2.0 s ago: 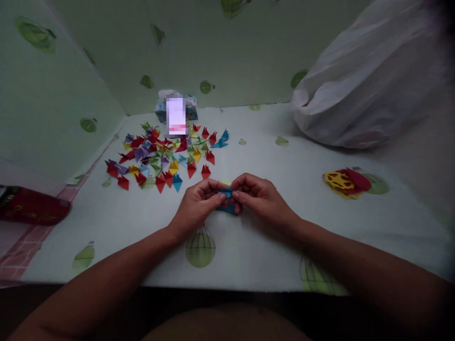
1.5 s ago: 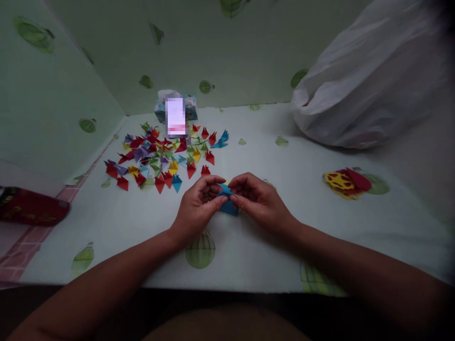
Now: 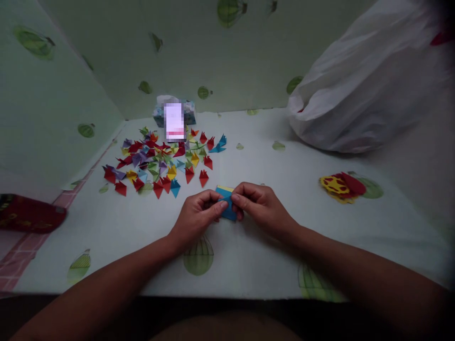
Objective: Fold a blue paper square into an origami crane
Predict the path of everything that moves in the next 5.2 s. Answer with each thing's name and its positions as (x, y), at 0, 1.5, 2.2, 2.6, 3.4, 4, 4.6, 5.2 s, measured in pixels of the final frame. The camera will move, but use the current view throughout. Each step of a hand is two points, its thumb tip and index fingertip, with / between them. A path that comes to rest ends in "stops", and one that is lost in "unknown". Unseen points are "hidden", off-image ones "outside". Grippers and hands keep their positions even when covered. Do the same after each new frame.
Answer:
blue origami paper: (228, 200) (228, 199) (228, 200) (225, 202) (228, 202) (229, 207) (233, 208) (233, 207)
left hand: (231, 204)/(226, 208) (228, 200)/(223, 199) (229, 202)/(223, 197) (229, 202)/(223, 201) (234, 207)/(226, 213) (235, 214)/(229, 222) (232, 210)/(227, 226) (232, 209)/(229, 221)
right hand: (228, 196)/(236, 208) (228, 202)/(229, 205) (227, 204)/(235, 211) (224, 207)/(232, 212) (225, 203)/(236, 212) (226, 206)/(238, 220) (232, 199)/(239, 220) (231, 198)/(240, 218)

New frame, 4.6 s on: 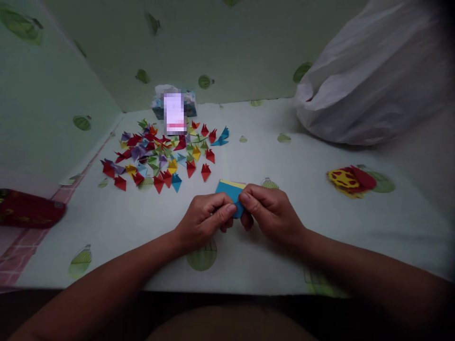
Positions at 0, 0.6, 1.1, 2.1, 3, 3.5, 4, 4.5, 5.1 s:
blue origami paper: (237, 203) (238, 201) (234, 202) (229, 193) (231, 193) (233, 197) stops
left hand: (236, 205)/(231, 222) (237, 204)/(233, 216) (237, 204)/(230, 212) (230, 192)/(223, 193) (231, 198)/(230, 197) (233, 199)/(231, 199) (232, 199)/(230, 198) (231, 198)/(230, 200) (230, 197)/(230, 202)
right hand: (236, 193)/(244, 215) (236, 192)/(245, 213) (231, 197)/(243, 210) (233, 196)/(233, 197) (237, 196)/(235, 198) (236, 194)/(237, 202) stops

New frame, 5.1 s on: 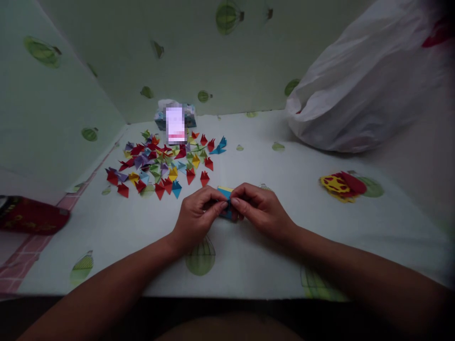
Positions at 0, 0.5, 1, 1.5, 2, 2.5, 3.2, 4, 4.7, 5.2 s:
blue origami paper: (229, 203) (229, 202) (227, 201) (230, 205) (224, 197) (222, 197) (223, 200) (227, 209) stops
left hand: (227, 202)/(227, 207) (226, 203)/(228, 207) (225, 200)/(225, 201) (230, 201)/(228, 203) (220, 192)/(218, 193) (219, 190)/(214, 191) (223, 194)/(220, 193) (229, 199)/(224, 200) (228, 198)/(227, 203) (229, 199)/(226, 204)

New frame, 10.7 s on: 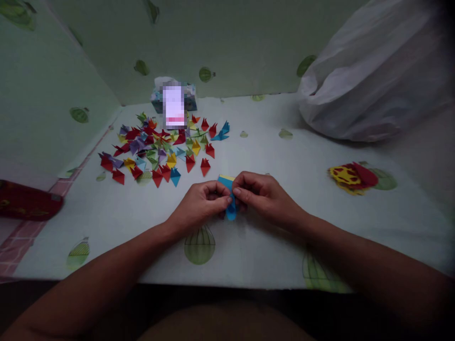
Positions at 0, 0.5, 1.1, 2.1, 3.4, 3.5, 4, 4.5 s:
blue origami paper: (231, 207) (230, 207) (230, 179) (228, 187) (228, 189) (228, 188) (230, 198) (231, 198)
left hand: (238, 201)/(231, 201) (237, 196)/(231, 199) (231, 185)/(222, 174) (231, 187)/(225, 182) (231, 179)/(229, 195) (230, 178)/(229, 195) (234, 196)/(230, 193) (235, 195)/(233, 193)
right hand: (232, 190)/(235, 197) (231, 193)/(237, 199) (237, 179)/(245, 187) (224, 196)/(233, 202) (233, 178)/(233, 192) (233, 179)/(232, 191) (234, 191)/(233, 192) (234, 190)/(237, 195)

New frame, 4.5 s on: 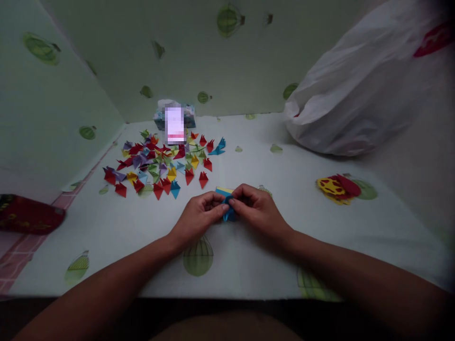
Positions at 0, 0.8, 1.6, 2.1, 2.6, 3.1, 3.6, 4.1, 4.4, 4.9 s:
left hand: (231, 207)/(230, 204) (234, 208)/(232, 207) (231, 205)/(231, 207) (230, 205)/(229, 209) (229, 206)/(228, 209) (229, 207)/(229, 208) (228, 199)/(226, 209) (229, 198)/(226, 210) (232, 199)/(226, 209) (228, 197)/(224, 210)

